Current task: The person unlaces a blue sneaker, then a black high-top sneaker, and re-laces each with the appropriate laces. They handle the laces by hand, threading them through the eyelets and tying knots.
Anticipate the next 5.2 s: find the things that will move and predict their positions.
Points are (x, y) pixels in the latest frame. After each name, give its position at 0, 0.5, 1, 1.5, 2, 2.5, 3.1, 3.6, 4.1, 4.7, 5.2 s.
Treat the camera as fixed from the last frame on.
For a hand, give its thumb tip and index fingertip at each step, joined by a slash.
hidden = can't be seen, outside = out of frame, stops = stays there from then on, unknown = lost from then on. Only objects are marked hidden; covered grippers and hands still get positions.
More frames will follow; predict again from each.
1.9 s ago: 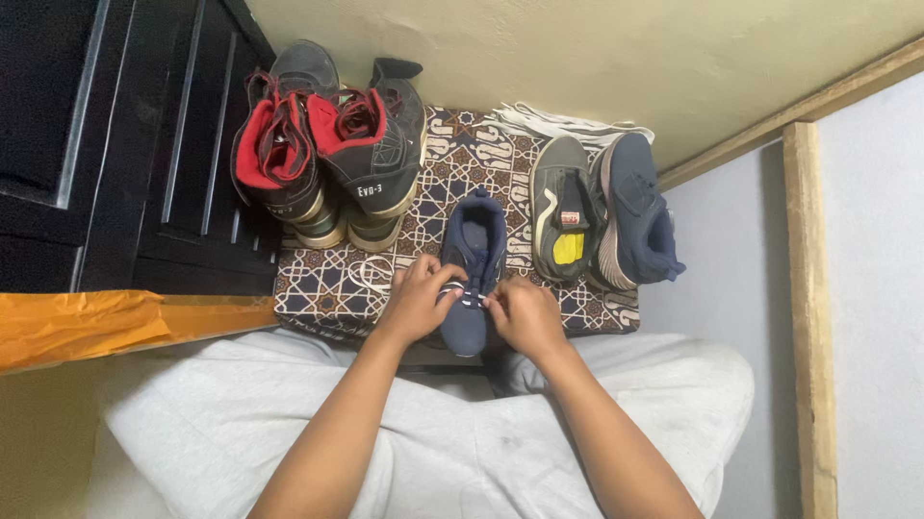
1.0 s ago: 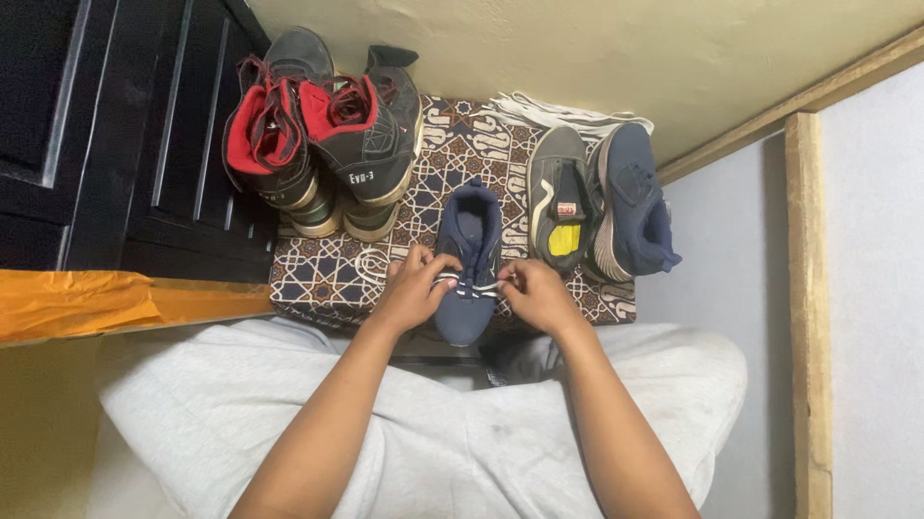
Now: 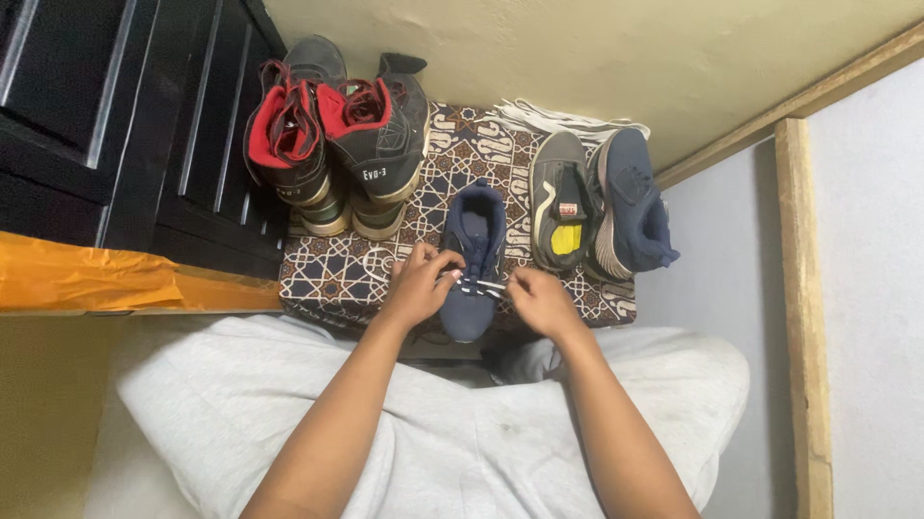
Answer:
white shoelace: (482, 285) (506, 296) (472, 288) (470, 288) (489, 292) (498, 292) (469, 289) (482, 297) (489, 295) (457, 287) (425, 270)
left hand: (458, 276)/(460, 266) (456, 276)/(461, 268) (461, 278)/(461, 267) (456, 275)/(456, 257) (454, 270)/(444, 249) (456, 271)/(442, 248) (454, 272)/(445, 255) (454, 272)/(446, 257) (465, 294)/(449, 272) (446, 281)/(441, 278) (379, 253)/(383, 256)
right hand: (512, 286)/(514, 288) (560, 293)/(572, 286) (482, 291)/(496, 287) (480, 294)/(489, 291) (514, 312)/(525, 315) (550, 298)/(568, 300) (482, 290)/(490, 287) (496, 320)/(509, 323) (561, 224)/(559, 250) (482, 263)/(498, 218) (501, 269)/(495, 221)

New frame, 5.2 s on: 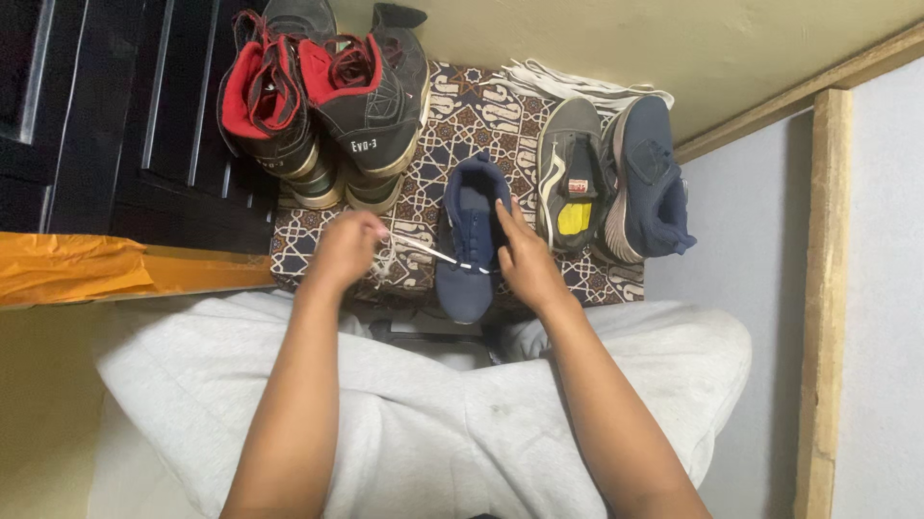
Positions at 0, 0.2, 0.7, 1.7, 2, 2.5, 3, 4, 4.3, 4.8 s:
white shoelace: (426, 249) (408, 240) (404, 245) (404, 250) (415, 249) (403, 246) (388, 248) (381, 242) (382, 245) (376, 233)
left hand: (377, 231)/(382, 234) (345, 221)/(345, 216) (458, 270)/(448, 248) (436, 258)/(435, 257) (377, 245)/(387, 238) (436, 255)/(430, 235) (443, 262)/(439, 259) (452, 269)/(446, 250) (435, 263)/(428, 261) (376, 211)/(370, 211)
right hand: (505, 251)/(500, 199) (506, 246)/(507, 191) (474, 259)/(508, 260) (479, 266)/(502, 275) (484, 265)/(505, 273) (484, 264)/(505, 272) (487, 263)/(507, 271) (492, 261)/(507, 269) (496, 261)/(510, 266) (502, 258)/(519, 265)

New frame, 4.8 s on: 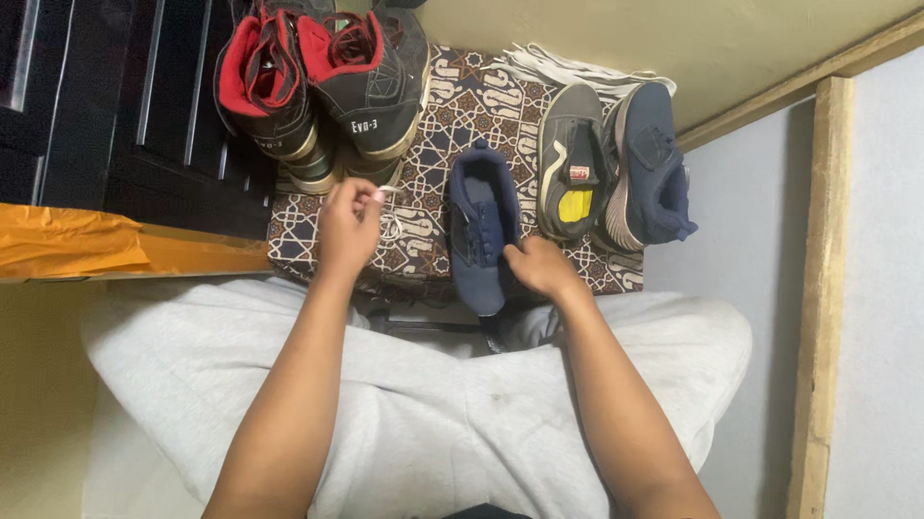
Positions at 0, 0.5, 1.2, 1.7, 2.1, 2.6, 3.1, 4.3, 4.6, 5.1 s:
navy blue sneaker: (482, 228) (482, 228) (485, 228) (481, 238) (479, 234) (476, 258) (514, 195) (584, 152) (580, 153) (591, 147)
left hand: (381, 196)/(375, 196) (397, 228)/(374, 201) (490, 260)/(452, 215) (478, 251)/(454, 206) (464, 253)/(468, 207) (475, 261)/(489, 217) (485, 227)/(455, 178) (553, 195)/(533, 163) (553, 191)/(531, 165) (563, 183)/(540, 158)
right hand: (506, 247)/(523, 255) (500, 249)/(512, 261) (503, 214)/(533, 192) (511, 230)/(549, 184) (520, 236)/(579, 187) (514, 250)/(502, 224) (556, 218)/(557, 221) (614, 174)/(622, 171) (605, 182)/(625, 158) (626, 176)/(638, 152)

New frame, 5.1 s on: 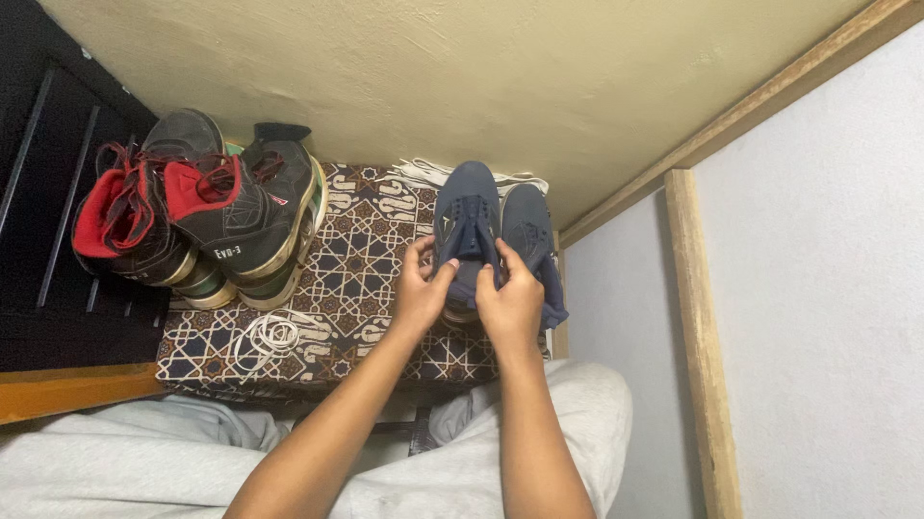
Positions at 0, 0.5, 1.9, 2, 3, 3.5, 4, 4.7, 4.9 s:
right hand: (487, 264)/(501, 239) (471, 268)/(484, 248) (469, 263)/(491, 241) (467, 264)/(488, 244) (478, 260)/(489, 253) (470, 268)/(484, 263) (490, 258)/(496, 256) (474, 268)/(488, 263) (478, 264)/(492, 251)

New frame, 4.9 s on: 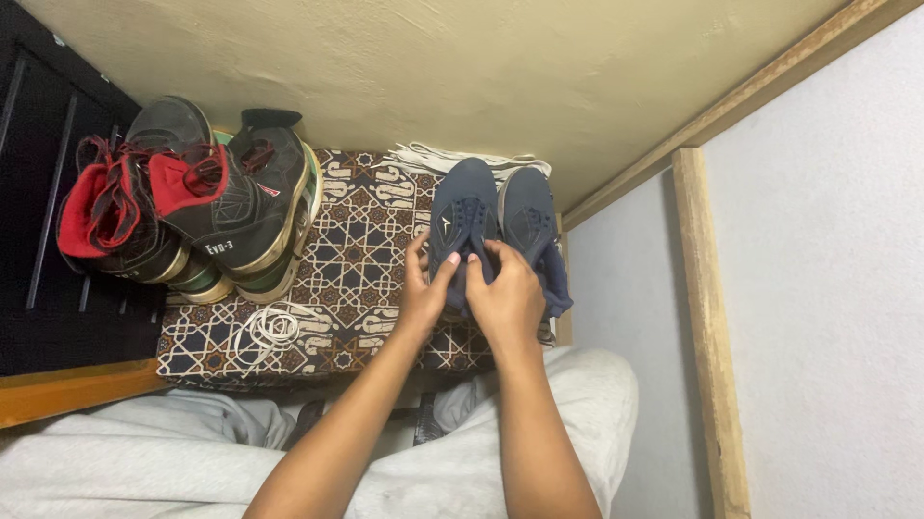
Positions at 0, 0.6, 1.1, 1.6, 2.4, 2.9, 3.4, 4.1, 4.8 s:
white shoelace: (270, 329) (270, 329) (270, 329) (270, 329) (278, 322) (264, 320) (209, 332) (311, 346) (323, 348)
left hand: (454, 257)/(428, 229) (442, 265)/(427, 246) (303, 320)/(293, 291) (277, 325)/(261, 304) (279, 359)/(271, 353) (243, 315)/(244, 310) (217, 295)/(207, 308) (311, 334)/(323, 322) (337, 333)/(344, 328)
right hand: (476, 258)/(490, 245) (466, 256)/(490, 225) (369, 302)/(369, 270) (339, 329)/(336, 313) (368, 312)/(366, 305) (392, 304)/(381, 308) (410, 296)/(400, 290) (373, 341)/(378, 319) (345, 349)/(350, 336)

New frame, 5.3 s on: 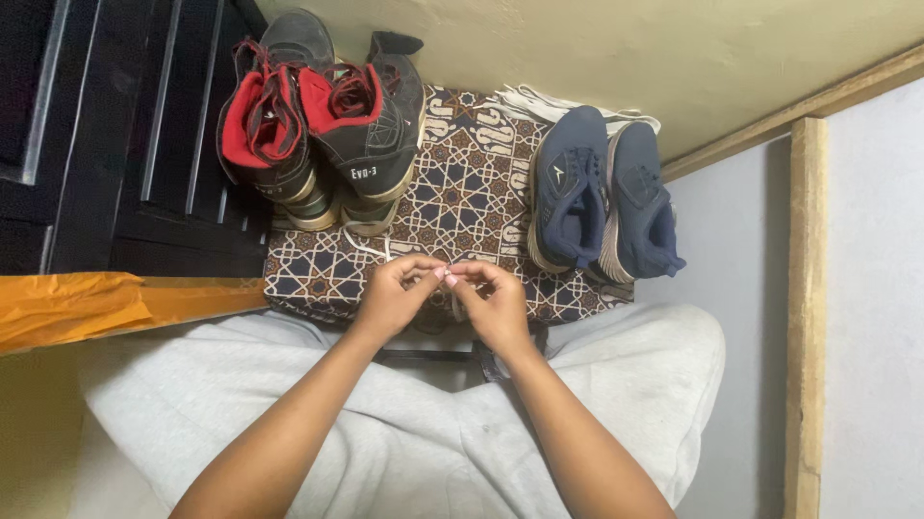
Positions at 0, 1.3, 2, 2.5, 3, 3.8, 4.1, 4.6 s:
white shoelace: (449, 285) (490, 281) (495, 268) (482, 260) (468, 296) (453, 280) (461, 283) (417, 282)
left hand: (441, 275)/(445, 268) (425, 287)/(426, 277) (362, 257)/(362, 260) (326, 227)/(349, 222) (338, 220)/(352, 250) (452, 287)/(462, 265) (455, 288)/(466, 281) (367, 233)/(384, 242)
right hand: (449, 281)/(448, 271) (642, 231)/(628, 225) (723, 249)/(709, 242) (697, 241)/(683, 238) (602, 231)/(594, 234) (453, 288)/(452, 285) (456, 286)/(462, 278) (421, 301)/(414, 303)

